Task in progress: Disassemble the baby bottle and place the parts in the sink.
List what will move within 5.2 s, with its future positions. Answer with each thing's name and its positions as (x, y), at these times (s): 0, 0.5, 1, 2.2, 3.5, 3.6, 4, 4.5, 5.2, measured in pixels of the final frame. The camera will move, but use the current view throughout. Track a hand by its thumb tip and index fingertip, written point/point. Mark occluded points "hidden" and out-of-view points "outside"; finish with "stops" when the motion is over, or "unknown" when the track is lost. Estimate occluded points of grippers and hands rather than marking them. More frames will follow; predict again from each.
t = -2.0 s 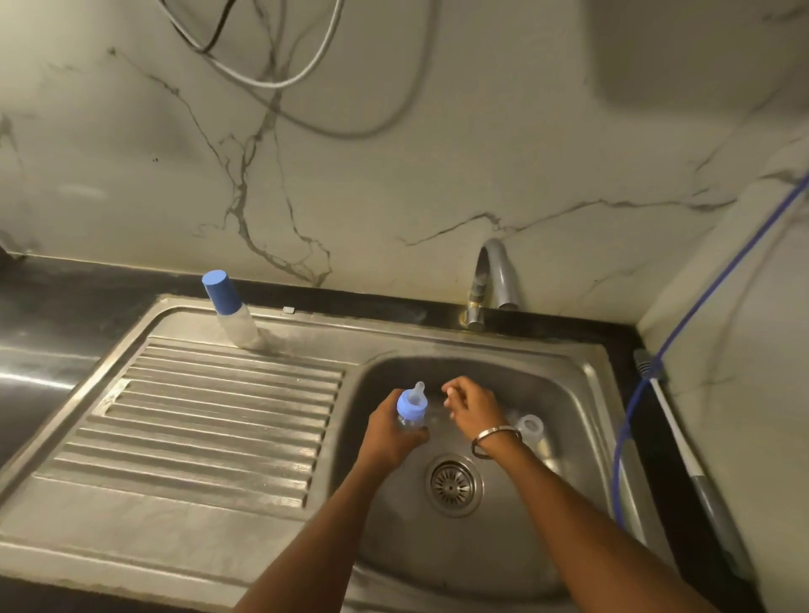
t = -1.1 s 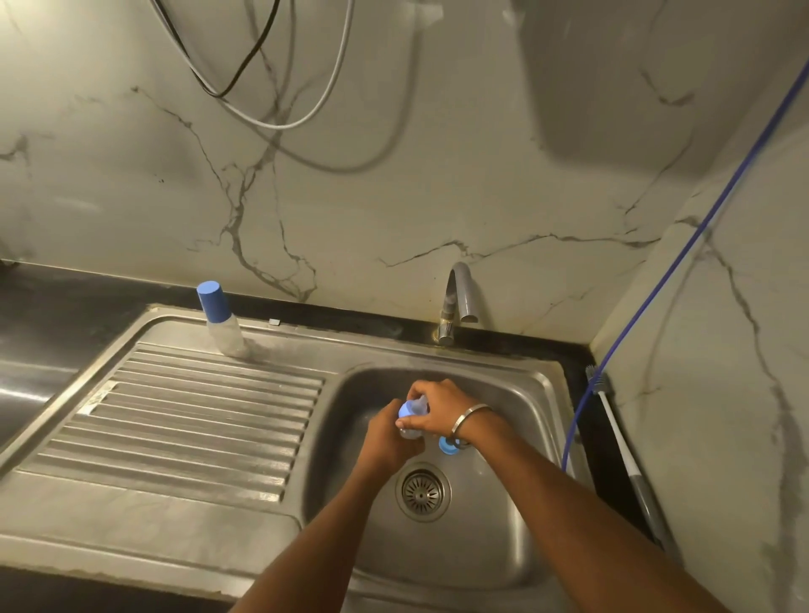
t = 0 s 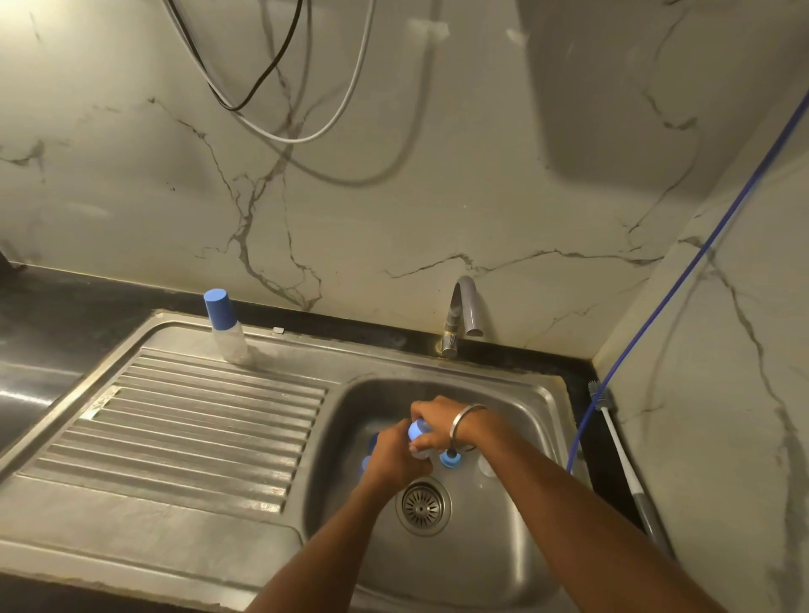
clear baby bottle body: (420, 451) (423, 452) hidden (422, 445) (415, 434) (413, 432) (400, 419) (338, 399) (279, 405)
blue screw collar ring: (418, 431) (421, 433) (431, 407) (434, 428) (430, 416) (428, 412) (422, 399) (369, 395) (323, 405)
clear silicone nipple: hidden hidden (433, 393) hidden (437, 405) (436, 402) (433, 395) (379, 391) (332, 401)
left hand: (428, 460)/(426, 438) (434, 469)/(428, 422) (450, 428)/(424, 399) (433, 461)/(432, 432) (429, 454)/(420, 429) (427, 453)/(419, 427) (420, 443)/(402, 412) (370, 408)/(344, 388) (308, 418)/(270, 390)
right hand: (409, 445)/(416, 426) (411, 442)/(415, 423) (403, 408)/(420, 406) (413, 427)/(435, 421) (430, 427)/(414, 405) (428, 422)/(412, 398) (419, 415)/(411, 387) (360, 411)/(358, 381) (316, 419)/(311, 393)

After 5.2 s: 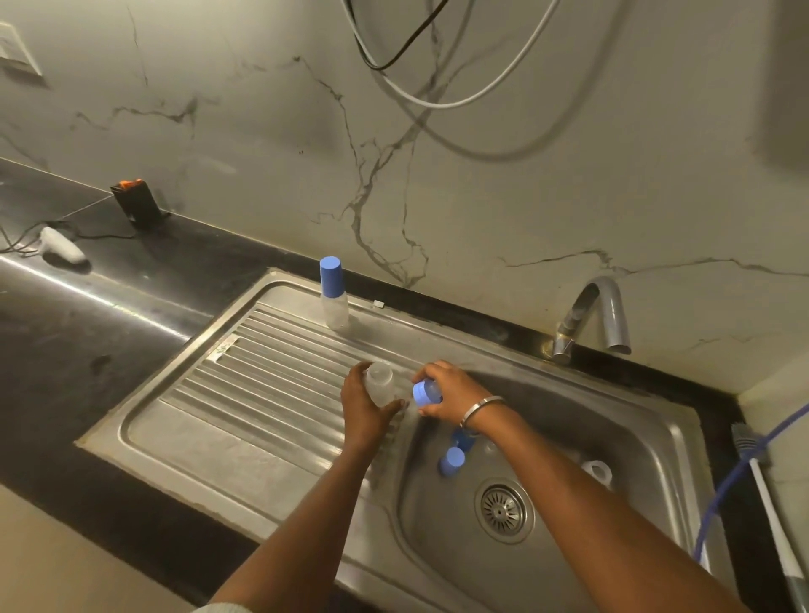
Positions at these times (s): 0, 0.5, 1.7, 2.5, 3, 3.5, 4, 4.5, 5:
blue screw collar ring: (426, 393) (464, 414) (535, 439) (556, 433) (559, 434) (542, 450) (524, 469) (506, 492) (491, 504)
clear silicone nipple: (436, 391) (470, 407) hidden hidden (528, 430) (507, 431) (469, 452) hidden hidden
left hand: (407, 402)/(373, 366) (423, 433)/(421, 427) (512, 412)/(532, 422) (534, 406)/(555, 419) (534, 408)/(552, 423) (503, 415)/(518, 425) (485, 463)/(473, 447) (462, 490)/(461, 480) (440, 487)/(445, 482)
right hand: (418, 406)/(415, 378) (452, 428)/(453, 395) (527, 442)/(530, 443) (544, 430)/(543, 432) (546, 436)/(559, 424) (537, 442)/(530, 431) (526, 470)/(510, 455) (493, 490)/(493, 485) (475, 515)/(480, 500)

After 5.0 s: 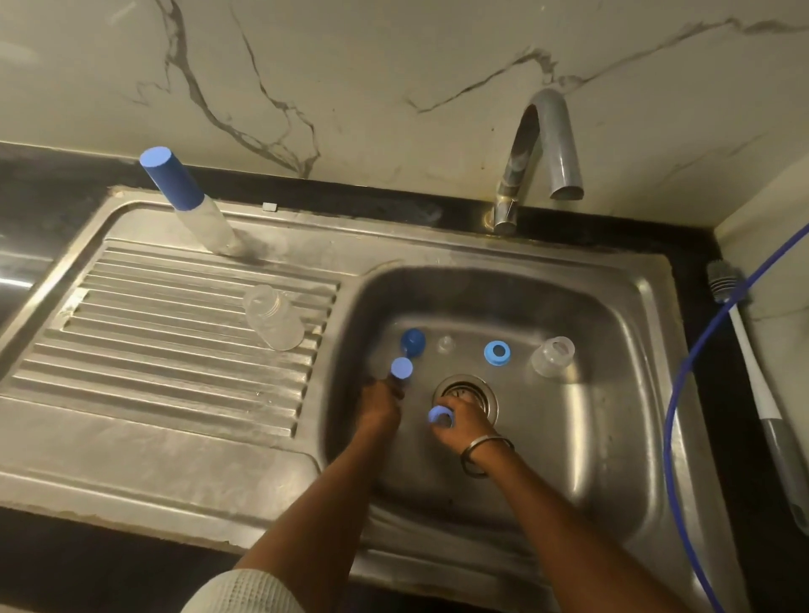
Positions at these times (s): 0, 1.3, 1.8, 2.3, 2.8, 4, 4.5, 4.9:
clear baby bottle body: (273, 317) (273, 317) (273, 317) (272, 308) (287, 303) (410, 455) (408, 462) (418, 464)
blue screw collar ring: (440, 415) hidden (382, 452) stops
left hand: (391, 402)/(397, 395) (374, 394)/(375, 388) (375, 351)/(369, 344) (303, 347)/(300, 355) (285, 329)/(267, 328) (387, 382)/(387, 373) (377, 379)/(379, 368) (377, 381)/(382, 370)
right hand: (429, 425)/(435, 406) (380, 444)/(393, 420) (387, 350)/(382, 344) (258, 323)/(262, 271) (268, 317)/(271, 275) (399, 465)/(415, 422) (409, 478)/(415, 432) (420, 480)/(422, 436)

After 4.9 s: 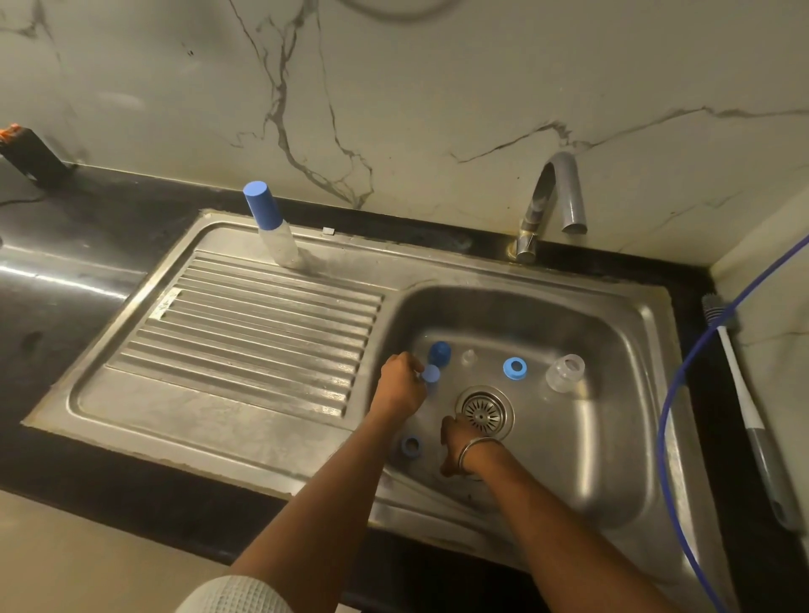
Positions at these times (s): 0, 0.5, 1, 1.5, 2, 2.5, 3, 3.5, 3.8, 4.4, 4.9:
clear baby bottle body: (279, 244) (279, 244) (279, 244) (279, 244) (279, 241) (379, 239) (496, 297) (520, 340) (539, 356) (526, 365) (519, 373)
tall blue bottle cap: (262, 204) (262, 204) (262, 204) (262, 204) (263, 209) (375, 208) (503, 272) (537, 311) (564, 326) (583, 355) (553, 400)
blue screw collar ring: hidden hidden hidden hidden hidden hidden hidden hidden (548, 343) (534, 347) (528, 356)
left hand: (412, 379)/(417, 370) (410, 371)/(412, 355) (352, 307)/(358, 294) (262, 243)/(248, 231) (290, 238)/(272, 224) (394, 241)/(379, 213) (513, 315)/(506, 274) (539, 353)/(528, 318) (564, 374)/(557, 336) (547, 380)/(540, 347) (536, 388)/(534, 353)
right hand: (445, 469)/(446, 433) (426, 391)/(438, 381) (363, 282)/(366, 273) (263, 218)/(259, 187) (250, 216)/(252, 194) (353, 189)/(385, 181) (481, 267)/(492, 247) (545, 330)/(522, 308) (536, 323)/(565, 311) (583, 366)/(573, 342) (558, 395)/(560, 375)

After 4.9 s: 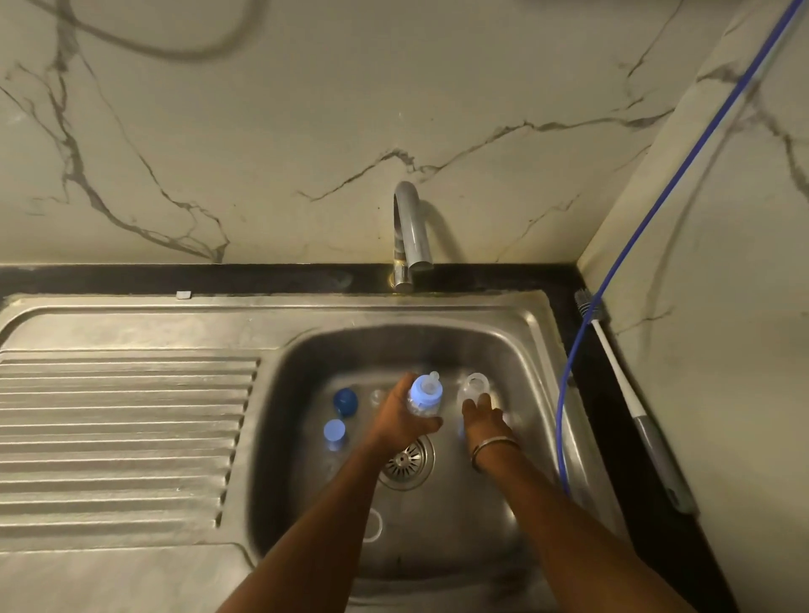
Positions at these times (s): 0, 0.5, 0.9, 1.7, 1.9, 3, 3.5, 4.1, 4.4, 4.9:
clear baby bottle body: (423, 408) (417, 409) (413, 407) (421, 410) (425, 414) (421, 409) (408, 398) (332, 370) (239, 366) (203, 368)
blue screw collar ring: (426, 392) (421, 393) (415, 390) (424, 393) (427, 399) (427, 393) (416, 386) (368, 358) (296, 355) (269, 352)
clear silicone nipple: (432, 380) (427, 381) (421, 378) (437, 375) (437, 376) (437, 382) (426, 373) (385, 356) (316, 350) (288, 346)
left hand: (440, 425)/(431, 387) (435, 423)/(427, 386) (428, 421)/(419, 383) (438, 430)/(425, 391) (439, 431)/(425, 395) (437, 427)/(427, 378) (430, 417)/(414, 375) (357, 391)/(334, 360) (280, 370)/(242, 353) (241, 375)/(195, 355)
right hand: (466, 421)/(467, 398) (477, 419)/(475, 400) (482, 418)/(483, 403) (435, 351)/(438, 377) (406, 383)/(431, 388) (430, 419)/(404, 387) (427, 396)/(401, 373) (370, 380)/(360, 341) (296, 373)/(286, 339) (272, 368)/(259, 334)

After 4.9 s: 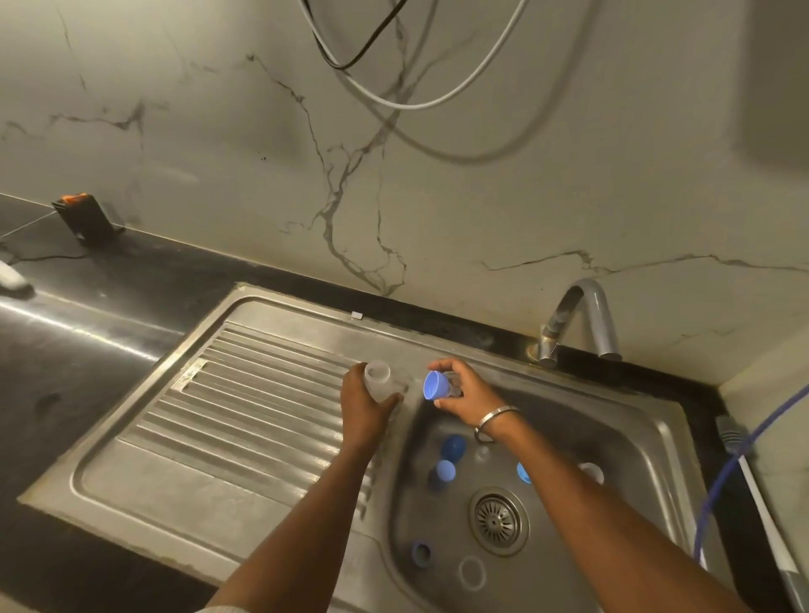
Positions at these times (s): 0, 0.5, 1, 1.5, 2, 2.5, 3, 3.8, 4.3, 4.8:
blue screw collar ring: (436, 386) (453, 390) (529, 441) (554, 461) (546, 454) (545, 460) (558, 461) (559, 457) (565, 461) (558, 467)
clear silicone nipple: (453, 386) (468, 388) (519, 426) (573, 467) (557, 463) hidden hidden hidden hidden hidden
left hand: (402, 397)/(375, 369) (391, 418)/(352, 397) (535, 453)/(515, 428) (562, 462)/(560, 463) (547, 427)/(555, 468) (545, 438)/(554, 472) (559, 441)/(566, 469) (574, 474)/(544, 423) (566, 480)/(566, 465) (570, 490)/(564, 458)
right hand: (435, 400)/(432, 368) (450, 405)/(449, 374) (527, 462)/(521, 420) (573, 477)/(562, 470) (560, 467)/(558, 479) (551, 468)/(548, 479) (556, 467)/(553, 486) (575, 459)/(566, 455) (571, 474)/(578, 481) (569, 481)/(568, 479)

